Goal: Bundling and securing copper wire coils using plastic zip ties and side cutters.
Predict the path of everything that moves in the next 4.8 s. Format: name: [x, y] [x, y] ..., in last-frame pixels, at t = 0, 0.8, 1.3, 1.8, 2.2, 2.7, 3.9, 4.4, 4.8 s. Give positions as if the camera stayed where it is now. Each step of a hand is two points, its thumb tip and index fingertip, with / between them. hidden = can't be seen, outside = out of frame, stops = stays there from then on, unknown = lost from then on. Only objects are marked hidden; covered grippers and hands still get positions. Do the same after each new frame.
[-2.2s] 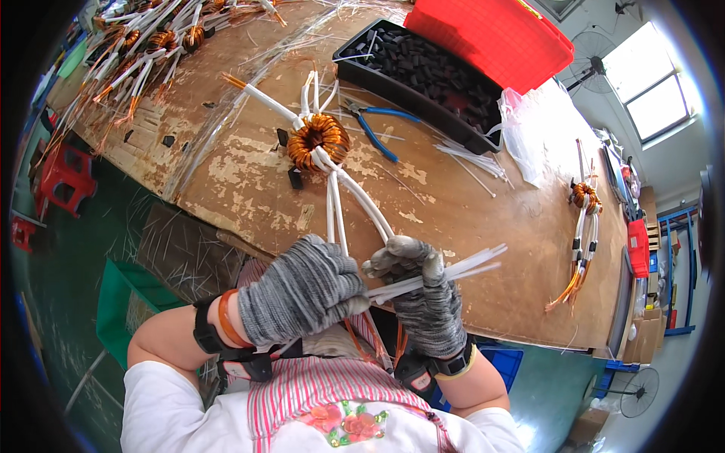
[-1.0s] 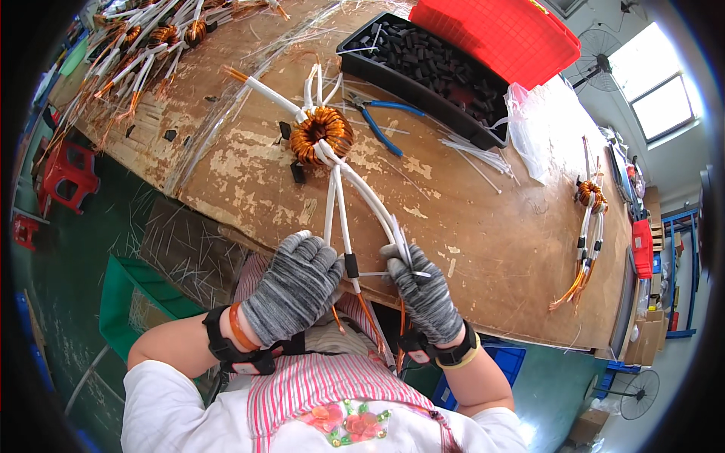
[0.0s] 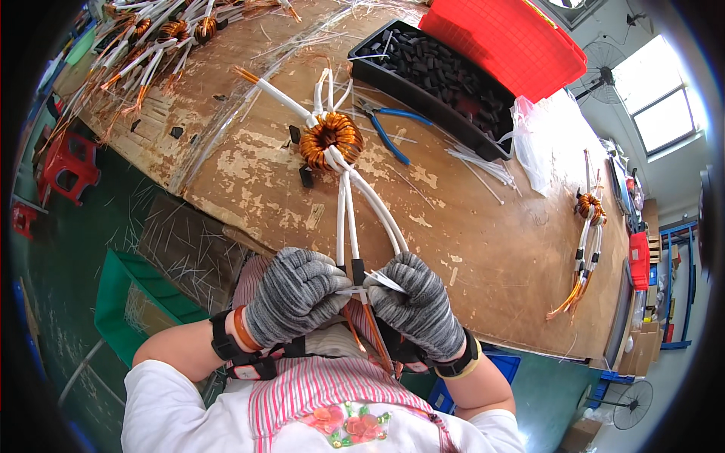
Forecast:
bunch of white zip ties: [387, 282] [383, 280] [377, 301] [361, 312] [410, 273] [404, 233] [422, 237] [406, 251] [409, 259]
white zip tie: [356, 291] [358, 292] [348, 308] [349, 304] [350, 310] stops
white zip tie: hidden hidden hidden hidden hidden hidden [396, 255] [382, 267] [346, 257]
left hand: [343, 300]/[345, 285] [354, 303]/[355, 287] [333, 338]/[338, 318] [342, 350]/[342, 338] [309, 239]/[313, 221] [333, 256]/[336, 256] [331, 265]/[332, 246] [326, 270]/[326, 257] [325, 272]/[327, 260]
right hand: [372, 297]/[371, 283] [364, 294]/[362, 277] [367, 300]/[366, 279] [355, 300]/[356, 282] [393, 276]/[395, 252] [387, 244]/[383, 246] [395, 238]/[384, 252] [372, 274]/[362, 258] [361, 263]/[355, 245]

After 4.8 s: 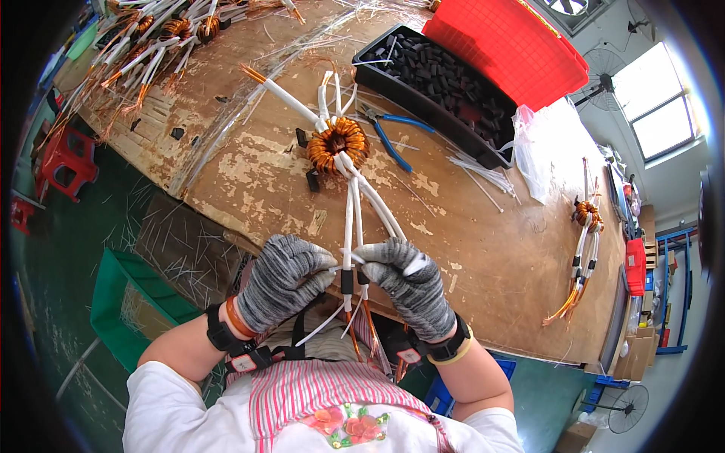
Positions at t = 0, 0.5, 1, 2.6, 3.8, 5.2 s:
bunch of white zip ties: [412, 267] [369, 265] [372, 259] [447, 263] [390, 245] [384, 241]
white zip tie: hidden hidden hidden hidden [391, 261] [358, 264]
left hand: [328, 278]/[330, 266] [328, 281]/[330, 264] [336, 285]/[337, 268] [370, 289]/[363, 269] [334, 266]/[338, 252] [340, 279]/[344, 262]
right hand: [364, 271]/[359, 253] [362, 278]/[361, 271] [356, 273]/[355, 260] [466, 231]/[427, 219] [374, 257]/[368, 247] [373, 268]/[376, 255]

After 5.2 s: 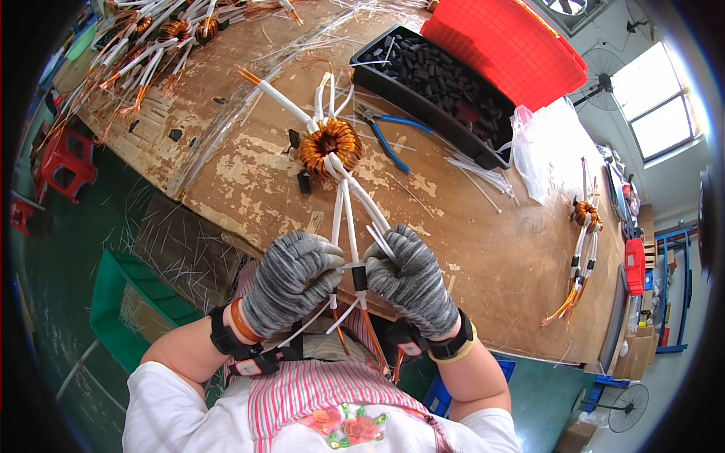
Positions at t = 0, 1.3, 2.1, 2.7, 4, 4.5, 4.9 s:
copper coil with white-sleeved leads: [331, 154] [330, 154] [331, 154] [330, 154] [330, 155] [318, 172] [317, 172]
bunch of white zip ties: [381, 242] [386, 256] [334, 280] [356, 276] [422, 328] [387, 346] [410, 321]
white zip tie: [355, 265] [338, 277] [336, 294] [339, 296] [269, 322] stops
left hand: [337, 280]/[341, 264] [332, 299]/[325, 264] [335, 315]/[326, 310] [341, 318]/[341, 305] [354, 387]/[369, 359] [297, 357]/[301, 337] [357, 335]/[360, 316]
right hand: [370, 269]/[373, 256] [382, 270]/[374, 242] [342, 290]/[349, 272] [336, 289]/[341, 270] [405, 334]/[401, 328] [366, 363]/[363, 357] [401, 326]/[385, 321]

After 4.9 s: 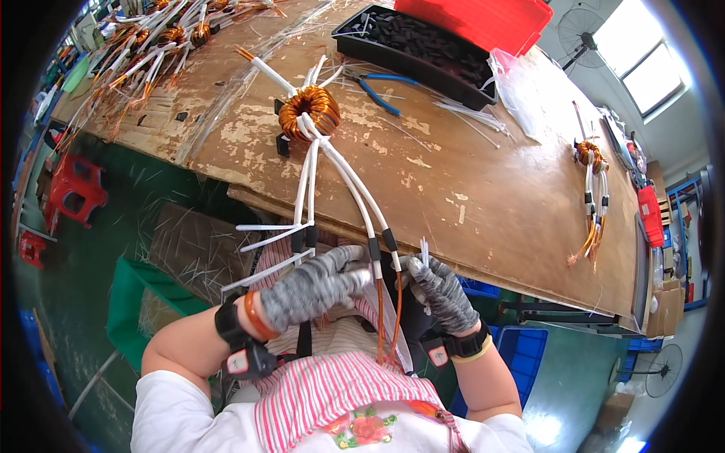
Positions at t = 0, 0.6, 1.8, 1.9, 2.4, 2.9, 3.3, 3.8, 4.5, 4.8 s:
bunch of white zip ties: [425, 258] [422, 260] [459, 265] [450, 270] [438, 260] [436, 254] [431, 264] [407, 265] [407, 257] [384, 285]
white zip tie: hidden hidden [418, 275] [417, 276] [409, 266] [408, 259] [402, 256] [373, 261] [374, 261] [362, 273]
left hand: [368, 275]/[372, 263] [369, 261]/[377, 268] [363, 292]/[366, 281] [364, 294]/[366, 282] [376, 281]/[369, 263] [372, 275]/[364, 261] [364, 270]/[361, 261] [363, 272]/[362, 260] [368, 278]/[369, 261] [349, 296]/[355, 285]
right hand: [415, 263]/[398, 265] [406, 264]/[393, 267] [431, 266]/[407, 266] [420, 273]/[402, 273] [413, 257]/[402, 259] [409, 256]/[397, 253] [406, 261]/[399, 245] [385, 273]/[387, 255] [381, 266]/[376, 253] [378, 273]/[371, 258]

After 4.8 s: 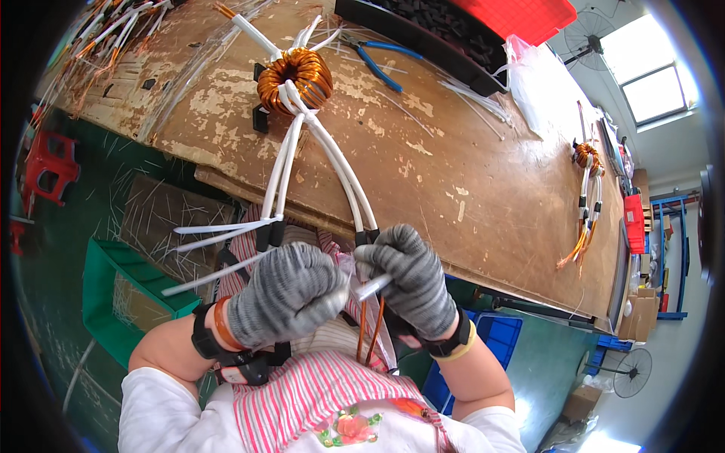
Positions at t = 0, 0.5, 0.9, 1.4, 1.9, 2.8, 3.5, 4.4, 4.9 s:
bunch of white zip ties: [373, 287] [378, 288] [359, 297] [414, 274] [404, 274] [455, 270] [437, 263] [417, 276] [415, 275]
white zip tie: [350, 275] [356, 284] [347, 281] [321, 295] stops
white zip tie: hidden hidden hidden hidden hidden hidden [408, 269] [411, 253] [408, 254]
left hand: [336, 302]/[343, 290] [342, 311]/[355, 303] [343, 328]/[343, 317] [352, 235]/[353, 239] [351, 259]/[351, 267] [385, 307]/[385, 282] [349, 276]/[354, 261] [354, 278]/[352, 252] [357, 270]/[352, 252]
right hand: [366, 272]/[360, 256] [357, 290]/[366, 254] [349, 283]/[351, 261] [388, 268]/[375, 267] [374, 276]/[369, 279] [485, 233]/[447, 216] [417, 252]/[407, 248] [400, 253]/[390, 249] [399, 251]/[389, 246]

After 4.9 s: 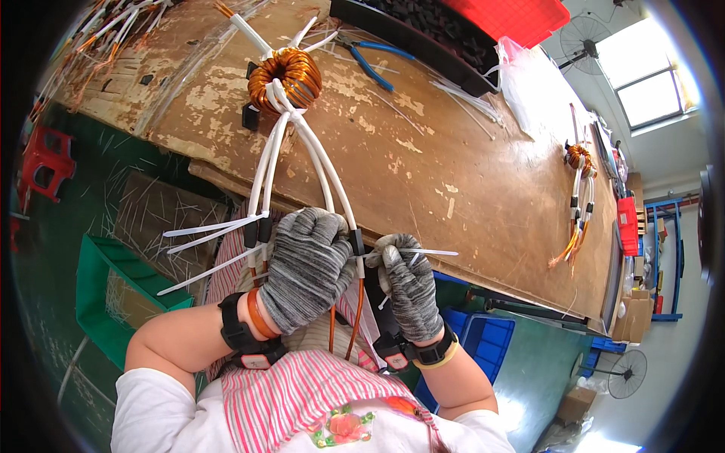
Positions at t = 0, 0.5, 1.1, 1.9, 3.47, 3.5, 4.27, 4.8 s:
bunch of white zip ties: [406, 272] [430, 272] hidden hidden hidden hidden [428, 274] [429, 244]
white zip tie: [399, 251] [390, 254] [363, 261] [363, 258] [350, 298] stops
left hand: [348, 266]/[343, 247] [345, 273]/[345, 256] [343, 274]/[344, 255] [353, 278]/[355, 260] [325, 218]/[348, 239] [329, 218]/[352, 241] [345, 267]/[342, 257] [359, 270]/[355, 257]
right hand: [390, 247]/[380, 243] [395, 258]/[393, 238] [379, 266]/[380, 260] [368, 267]/[366, 248] [361, 244]/[355, 251] [359, 244]/[351, 252] [503, 211]/[477, 209] [395, 242]/[372, 233]

